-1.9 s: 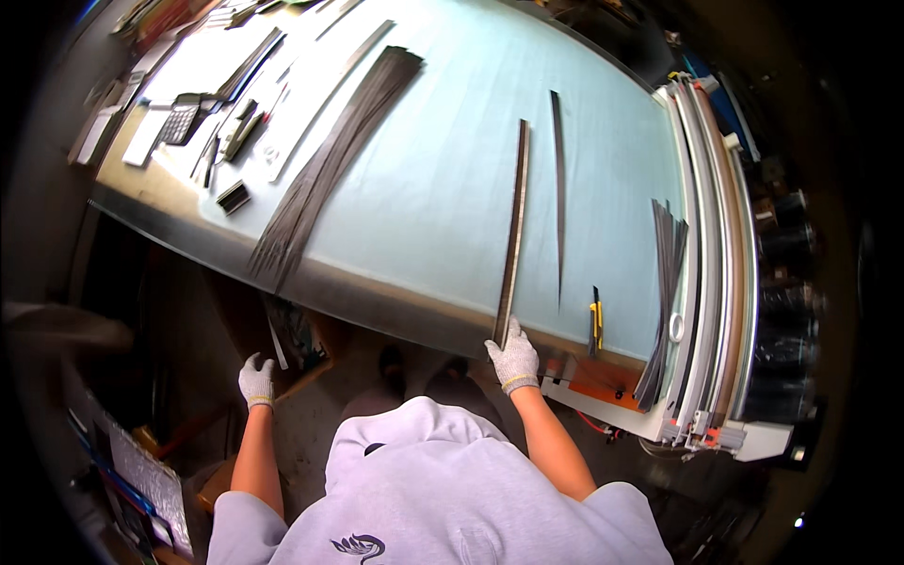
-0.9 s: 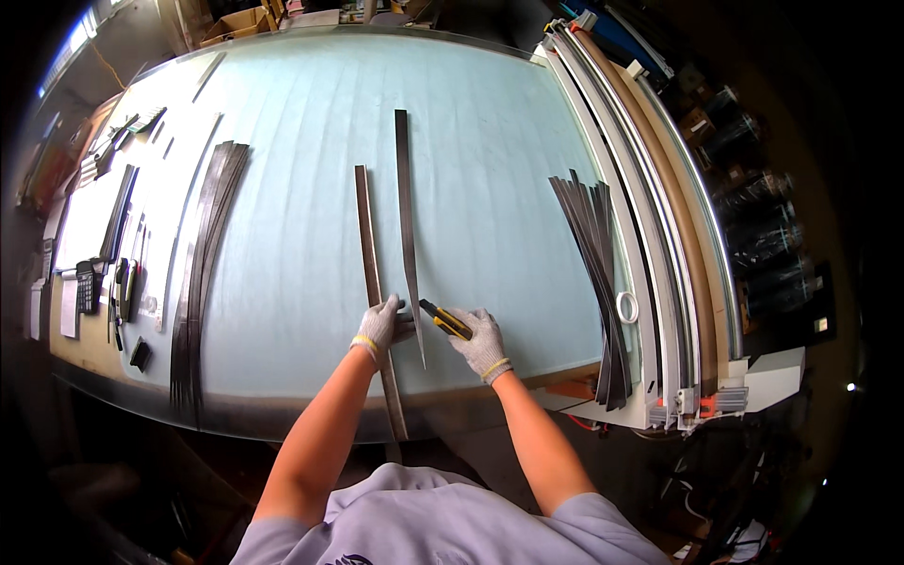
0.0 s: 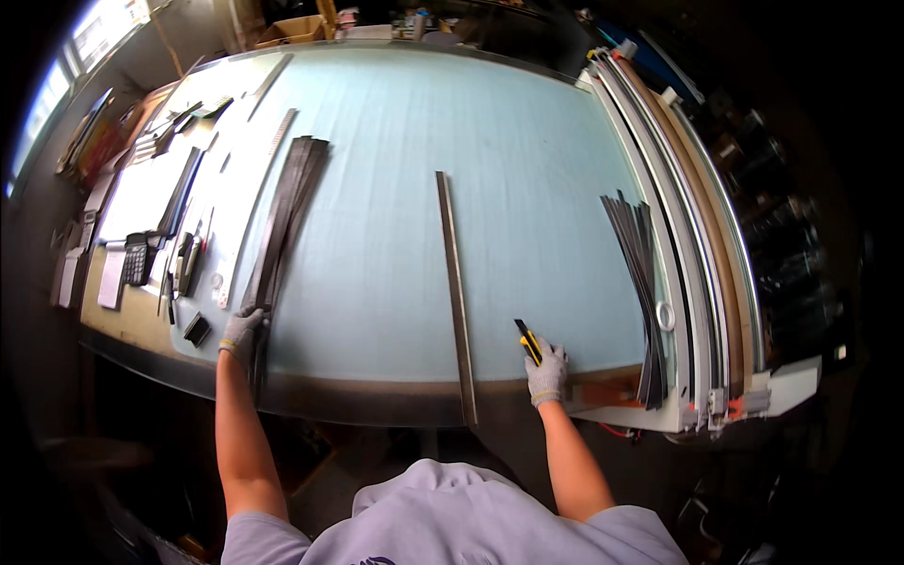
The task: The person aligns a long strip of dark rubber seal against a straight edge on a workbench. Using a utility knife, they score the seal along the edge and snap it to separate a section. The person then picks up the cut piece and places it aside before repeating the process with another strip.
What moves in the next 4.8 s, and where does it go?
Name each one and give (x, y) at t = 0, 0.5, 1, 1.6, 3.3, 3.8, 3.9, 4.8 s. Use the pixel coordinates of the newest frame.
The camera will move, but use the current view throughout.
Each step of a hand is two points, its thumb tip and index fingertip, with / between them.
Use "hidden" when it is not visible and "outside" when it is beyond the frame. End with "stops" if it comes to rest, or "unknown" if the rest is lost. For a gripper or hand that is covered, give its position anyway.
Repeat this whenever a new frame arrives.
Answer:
long dark rubber strips: hidden hidden hidden hidden (582, 295) (615, 276) (603, 285) (549, 293)
left hand: (258, 308)/(264, 307) (373, 363)/(369, 337) (393, 376)/(385, 353) (391, 378)/(383, 355) (639, 233)/(643, 240) (722, 275)/(693, 229) (699, 275)/(680, 249) (664, 271)/(653, 238)
right hand: (525, 358)/(537, 336) (513, 347)/(528, 333) (641, 370)/(655, 363) (642, 359)/(651, 351) (570, 395)/(577, 388) (567, 351)/(579, 335) (563, 354)/(574, 341) (548, 373)/(554, 371)

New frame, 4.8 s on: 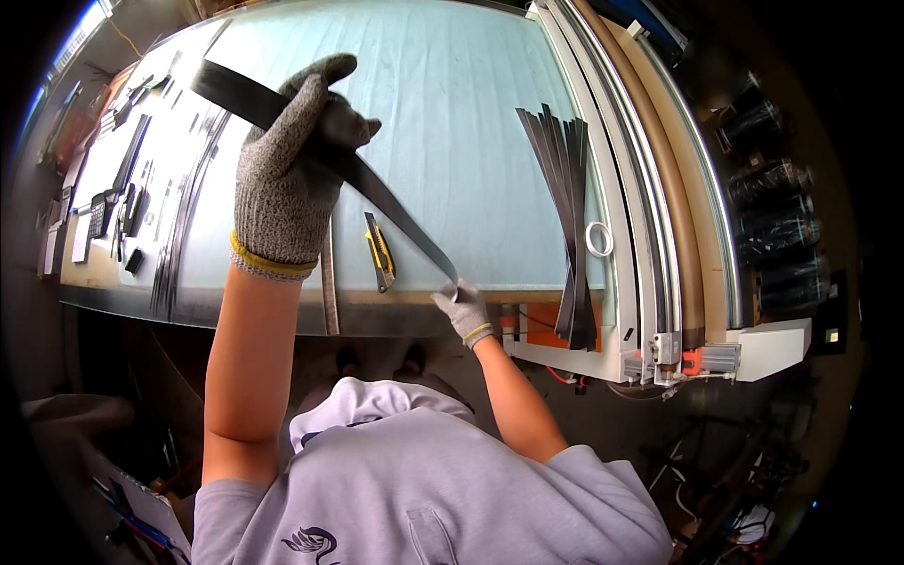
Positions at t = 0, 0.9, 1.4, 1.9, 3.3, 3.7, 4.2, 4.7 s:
yellow and black utility knife: (380, 251) (380, 251) (380, 251) (380, 251) (380, 239) (457, 247) stops
long dark rubber strips: (360, 177) (328, 295) (366, 264) (370, 257) (115, 120) (128, 127) (270, 156) (381, 253)
left hand: (311, 81)/(350, 64) (451, 291)/(458, 274) (481, 283)/(481, 287) (458, 299)/(483, 284) unknown
right hand: (436, 291)/(445, 291) (491, 287)/(494, 284) (533, 312)/(583, 288) (532, 302)/(550, 293) (377, 255)/(396, 242) (314, 210)/(367, 186) (406, 300)/(419, 299) (413, 389)/(426, 388)

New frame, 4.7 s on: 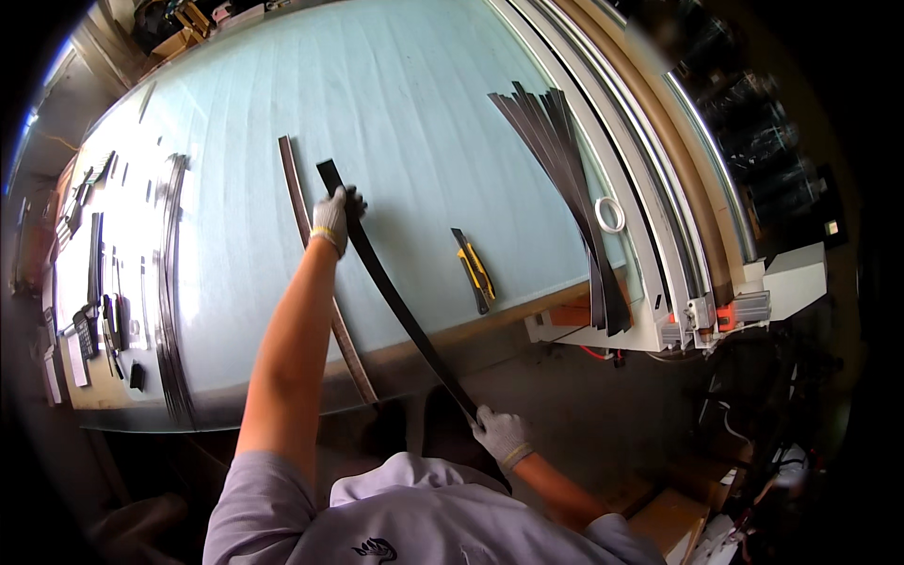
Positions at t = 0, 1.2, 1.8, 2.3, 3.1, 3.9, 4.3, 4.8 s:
metal straight edge: (333, 304) (333, 304) (345, 289) (367, 263) (378, 258) stops
long dark rubber strips: (388, 294) (349, 215) (349, 218) (344, 202) (346, 205) (348, 215) stops
left hand: (328, 184)/(331, 188) (343, 214)/(341, 194) (344, 212)/(341, 192) (337, 202)/(339, 192) (324, 210)/(337, 195) stops
right hand: (465, 421)/(477, 416) (374, 367)/(383, 357) (417, 398)/(429, 365) (416, 383)/(431, 361) (410, 382)/(427, 368) (409, 392)/(421, 371) stops

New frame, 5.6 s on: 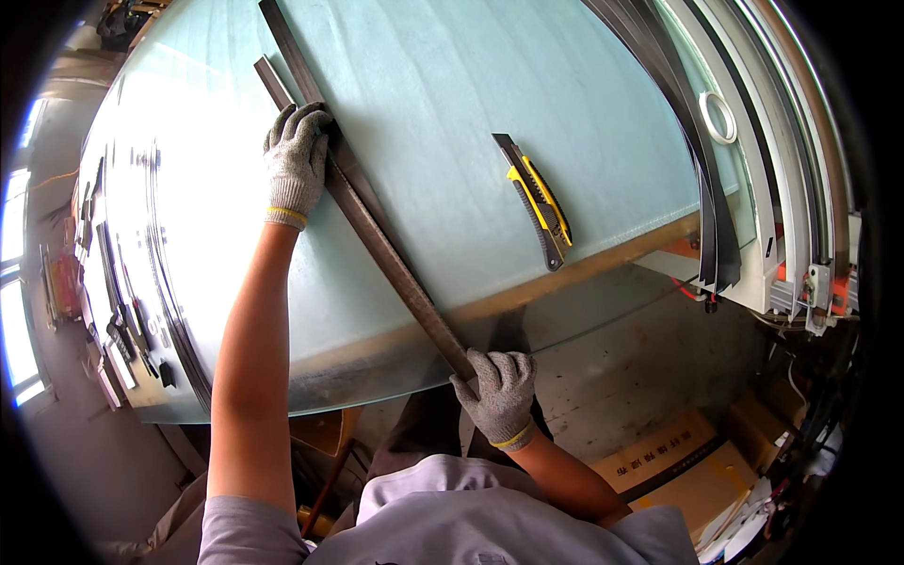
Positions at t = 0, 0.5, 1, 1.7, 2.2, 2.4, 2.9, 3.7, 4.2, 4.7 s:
right hand: (456, 376)/(472, 353) (455, 378)/(468, 352) (453, 377)/(468, 351) (456, 377)/(469, 352) (458, 378)/(471, 353) (459, 376)/(471, 352) (462, 375)/(474, 353) (461, 374)/(474, 348) (481, 372)/(471, 341) (482, 373)/(470, 343)

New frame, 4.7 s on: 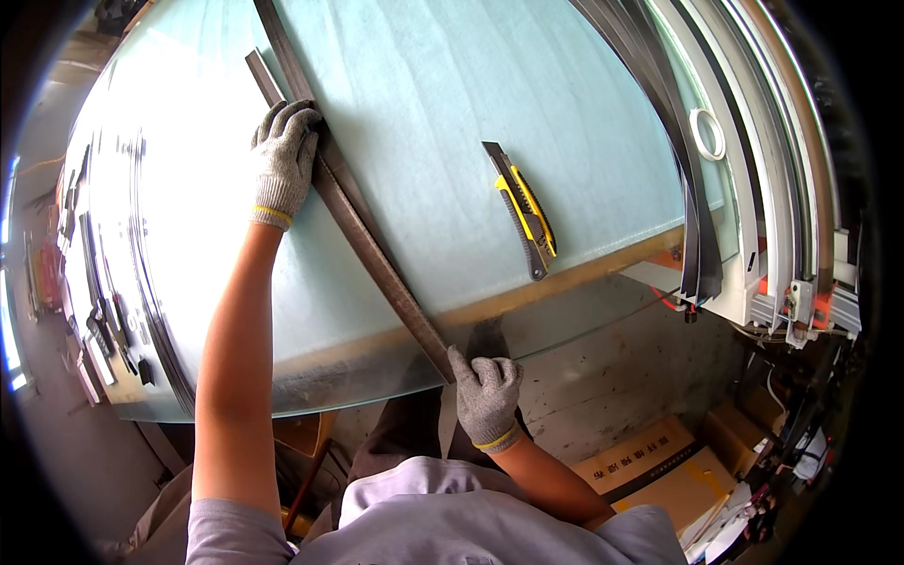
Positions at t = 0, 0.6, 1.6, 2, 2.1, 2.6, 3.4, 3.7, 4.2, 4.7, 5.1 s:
right hand: (463, 379)/(452, 349) (447, 387)/(455, 353) (450, 390)/(459, 363) stops

